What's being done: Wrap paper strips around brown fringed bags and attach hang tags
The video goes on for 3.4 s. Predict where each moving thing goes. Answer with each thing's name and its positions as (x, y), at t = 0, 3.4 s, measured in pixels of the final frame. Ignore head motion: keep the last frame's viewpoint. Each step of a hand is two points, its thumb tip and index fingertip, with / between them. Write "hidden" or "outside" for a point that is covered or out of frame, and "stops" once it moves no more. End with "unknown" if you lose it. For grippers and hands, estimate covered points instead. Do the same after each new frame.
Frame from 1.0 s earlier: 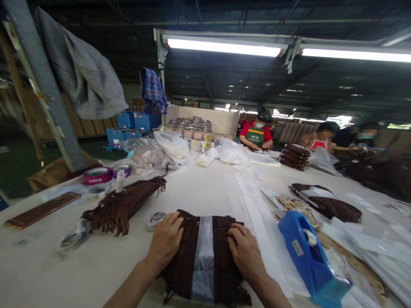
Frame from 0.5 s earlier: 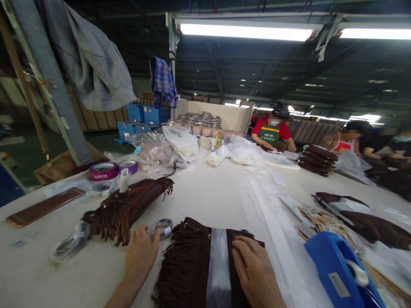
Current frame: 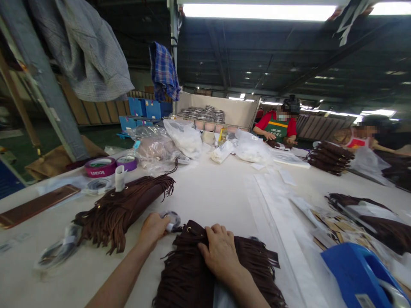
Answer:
brown fringed bag with paper strip: (212, 274) outside

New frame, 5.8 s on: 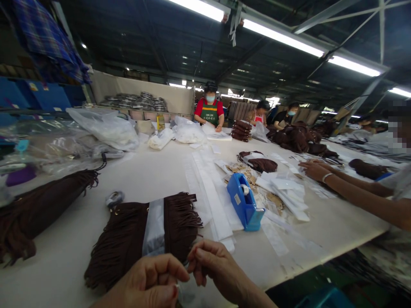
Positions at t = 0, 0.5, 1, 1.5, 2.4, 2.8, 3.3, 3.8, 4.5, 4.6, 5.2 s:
brown fringed bag with paper strip: (149, 231) (149, 231) (149, 231) (149, 231) (149, 231) (149, 231) (149, 231) (136, 225) (123, 218) (123, 218) (130, 221)
brown cardboard hang tag with string: (186, 293) (159, 269) (182, 297) (169, 303) (138, 270) (137, 240) (136, 216) (136, 219) (142, 222) (142, 222) (144, 224)
right hand: (197, 250)/(190, 259) (178, 303)/(178, 250) (162, 271)/(166, 290) (166, 259)/(166, 267) unknown

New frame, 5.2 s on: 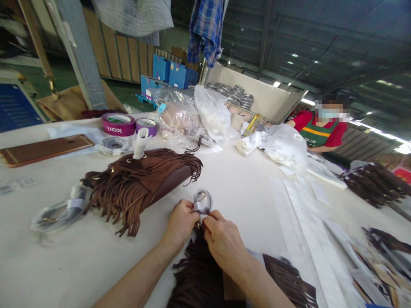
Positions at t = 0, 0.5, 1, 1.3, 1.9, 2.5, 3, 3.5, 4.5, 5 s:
brown fringed bag with paper strip: (228, 282) (231, 284) (231, 284) (230, 286) (228, 285) (224, 289) (225, 292) (226, 293) (230, 291) (231, 290)
brown cardboard hang tag with string: (232, 288) (232, 283) (233, 285) (233, 285) (231, 284) (230, 276) (230, 274) (230, 269) (227, 274) (227, 272)
left hand: (198, 217)/(197, 209) (188, 226)/(194, 226) (190, 223)/(194, 229) (193, 226)/(195, 230) (187, 221)/(190, 225) (183, 219)/(186, 222) (188, 217)/(191, 221) (188, 217)/(191, 221) (182, 213)/(180, 215) (192, 220)/(196, 221)
right hand: (207, 227)/(202, 230) (206, 225)/(200, 231) (205, 225)/(201, 230) (205, 225)/(201, 230) (203, 225)/(197, 221) (205, 228)/(191, 223) (204, 225)/(193, 221) (202, 224)/(196, 219) (198, 222)/(194, 221) (198, 222)/(194, 223)

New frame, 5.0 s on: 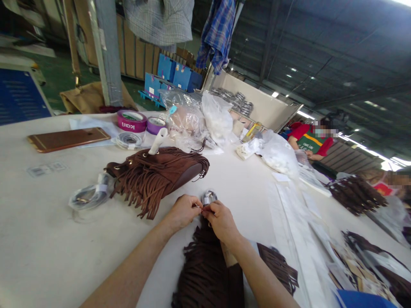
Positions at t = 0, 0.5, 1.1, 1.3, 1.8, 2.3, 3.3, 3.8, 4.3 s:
brown cardboard hang tag with string: (229, 254) (229, 254) (221, 230) (224, 240) (201, 236) (200, 247) (201, 263) (200, 265) (204, 270)
coiled bag strap in clear plastic: (209, 198) (209, 199) (206, 209) stops
left hand: (200, 210)/(203, 212) (201, 212)/(201, 214) (201, 202)/(197, 205) (201, 202)/(196, 205) (202, 209)/(197, 209) (195, 222)/(187, 225) (197, 236)/(190, 240) (199, 248)/(193, 243) (198, 238)/(193, 239)
right hand: (204, 213)/(200, 214) (207, 212)/(203, 214) (217, 234)/(214, 223) (218, 233)/(217, 230) (200, 229)/(203, 226) (201, 244)/(199, 237) (197, 269)/(194, 253) (206, 269)/(209, 257) (209, 275)/(214, 279)

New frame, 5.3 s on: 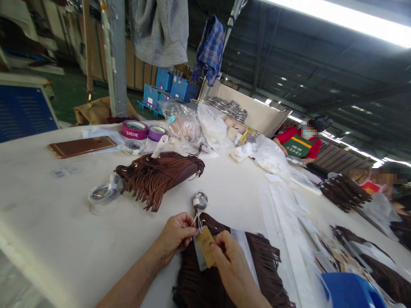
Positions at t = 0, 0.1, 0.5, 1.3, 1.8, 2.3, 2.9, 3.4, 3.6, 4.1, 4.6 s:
brown cardboard hang tag with string: (205, 247) (207, 247) (203, 245) (202, 250) (196, 238) (188, 232) (172, 235) (143, 243) (135, 252) (143, 242) (143, 242)
coiled bag strap in clear plastic: (200, 201) (200, 201) (200, 201) (200, 201) (200, 201) (200, 201) (200, 201) (200, 201) (200, 201) (199, 200) (210, 204)
left hand: (198, 230)/(194, 228) (198, 231)/(194, 229) (198, 231)/(194, 229) (198, 233)/(194, 230) (191, 234)/(187, 238) (195, 273)/(200, 243) (167, 238)/(171, 231) (134, 244)/(139, 242) (123, 251)/(126, 250) (193, 200)/(187, 200) (201, 203)/(201, 201)
right hand: (211, 242)/(216, 249) (215, 243)/(218, 251) (210, 252)/(202, 254) (201, 239)/(207, 245) (199, 234)/(205, 235) (195, 227)/(201, 232) (198, 234)/(195, 231) (205, 232)/(204, 222) (205, 232)/(204, 223) (218, 227)/(213, 221) (220, 241)/(217, 232)

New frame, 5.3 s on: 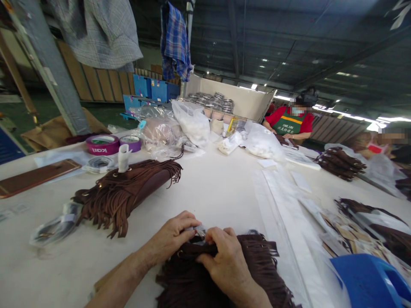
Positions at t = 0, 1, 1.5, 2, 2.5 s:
brown fringed bag with paper strip: (222, 275) (216, 274) stops
left hand: (196, 231)/(205, 230) (190, 273)/(207, 258) (195, 268)/(202, 242) (192, 268)/(201, 250) (192, 266)/(200, 251)
right hand: (207, 255)/(207, 247) (201, 261)/(205, 253) (203, 251)/(208, 248) (203, 247)/(209, 247) (203, 245)/(209, 246)

